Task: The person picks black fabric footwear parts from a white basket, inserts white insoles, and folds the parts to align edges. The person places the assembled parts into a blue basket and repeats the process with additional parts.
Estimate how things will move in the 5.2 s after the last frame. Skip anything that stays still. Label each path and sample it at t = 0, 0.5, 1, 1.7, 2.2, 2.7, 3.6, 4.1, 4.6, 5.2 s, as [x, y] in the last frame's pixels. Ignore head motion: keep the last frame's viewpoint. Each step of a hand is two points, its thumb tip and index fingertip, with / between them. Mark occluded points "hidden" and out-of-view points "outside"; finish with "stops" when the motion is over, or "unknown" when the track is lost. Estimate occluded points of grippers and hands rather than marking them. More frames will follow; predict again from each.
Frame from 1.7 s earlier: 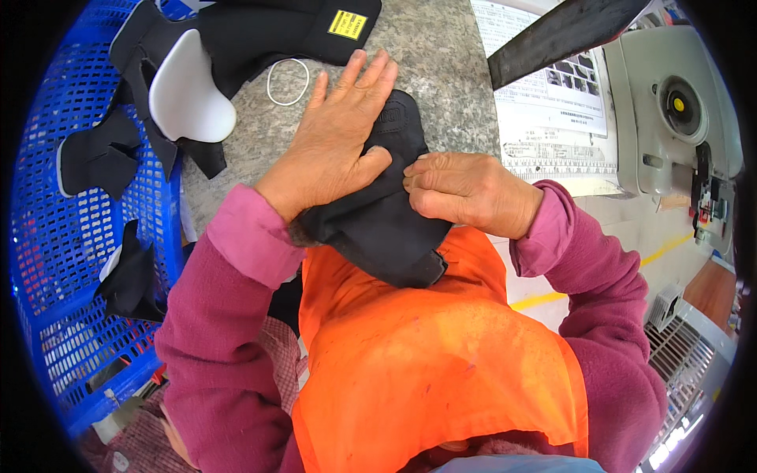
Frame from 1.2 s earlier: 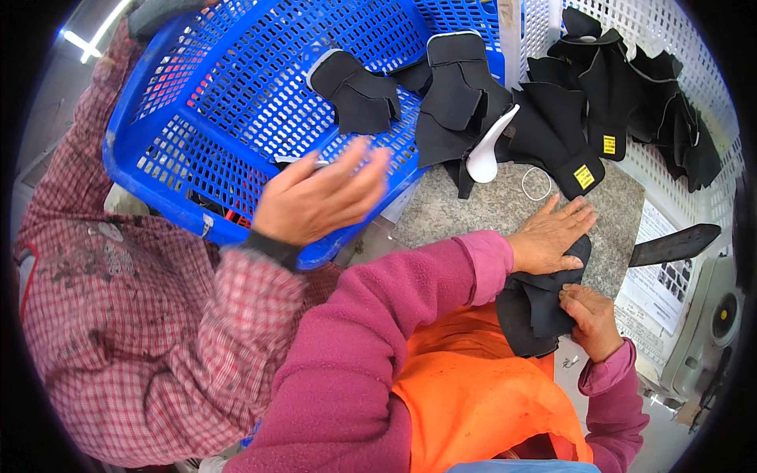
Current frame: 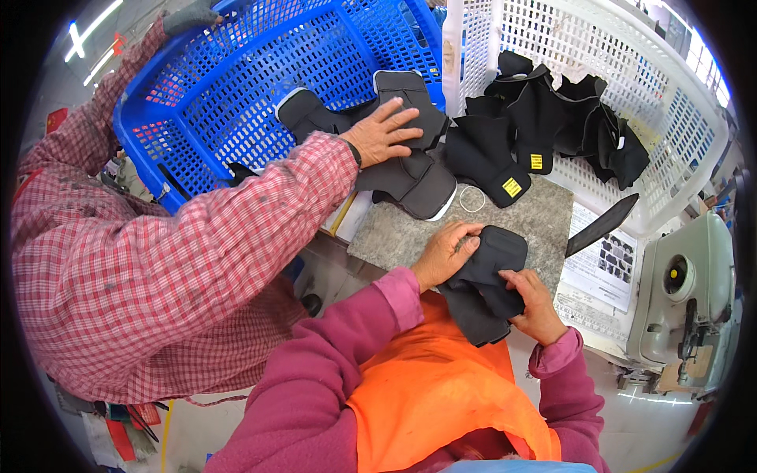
folded black fabric shoe part: [486, 281] [500, 277] [578, 158] [578, 189] stops
black shoe part with white insert: [410, 104] [410, 104] [410, 104] [410, 104] [410, 104] [410, 104] [298, 296] [220, 189] [421, 166] [392, 181]
black shoe part with white insert: [414, 186] [414, 186] [414, 186] [414, 186] [414, 186] [414, 186] [330, 300] [314, 194] [462, 183] [440, 208]
left hand: [477, 240]/[480, 227] [440, 215]/[460, 211] [445, 218]/[457, 209] [460, 225]/[464, 212] [468, 222]/[474, 213] [453, 282]/[453, 267] [282, 325]/[284, 307] [199, 223]/[184, 206] [395, 220]/[426, 183] [246, 354]/[222, 315]
right hand: [507, 310]/[502, 278] [543, 250]/[541, 236] [566, 165]/[586, 134] [524, 222]/[532, 195] [505, 254]/[506, 233] [508, 249]/[510, 227] [349, 292]/[331, 287] [357, 181]/[327, 158] [458, 219]/[442, 187] [355, 269]/[331, 253]

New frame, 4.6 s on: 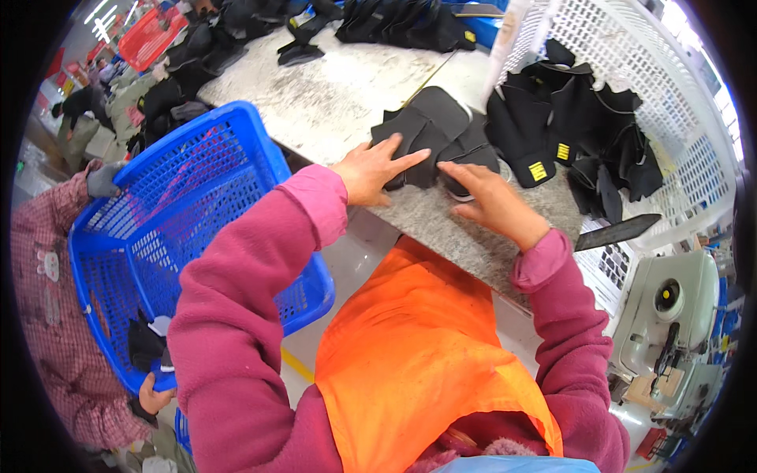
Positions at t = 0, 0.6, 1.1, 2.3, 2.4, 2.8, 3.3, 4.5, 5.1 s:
black shoe part with white insert: [420, 130] [391, 148] stops
black shoe part with white insert: [470, 160] [452, 189] stops
black shoe part with white insert: [261, 55] [261, 55] [209, 299] [397, 140] [404, 152] stops
black shoe part with white insert: [151, 341] [151, 341] [151, 341] [151, 341] [151, 341] [151, 341] [193, 346] [205, 384] [517, 136]
left hand: [380, 193]/[426, 152] [199, 341]/[171, 294] [223, 327]/[237, 308] [418, 199]/[429, 173] [337, 227]/[339, 195] [238, 348]/[212, 293] [202, 324]/[199, 313] [350, 283]/[340, 253] [335, 349]/[341, 358]
right hand: [461, 203]/[448, 162] [332, 263]/[299, 242] [333, 288]/[300, 270] [450, 159]/[442, 138] [452, 165]/[444, 145] [456, 172]/[446, 150] [457, 172]/[449, 148] [410, 316]/[388, 297] [589, 98]/[600, 72]

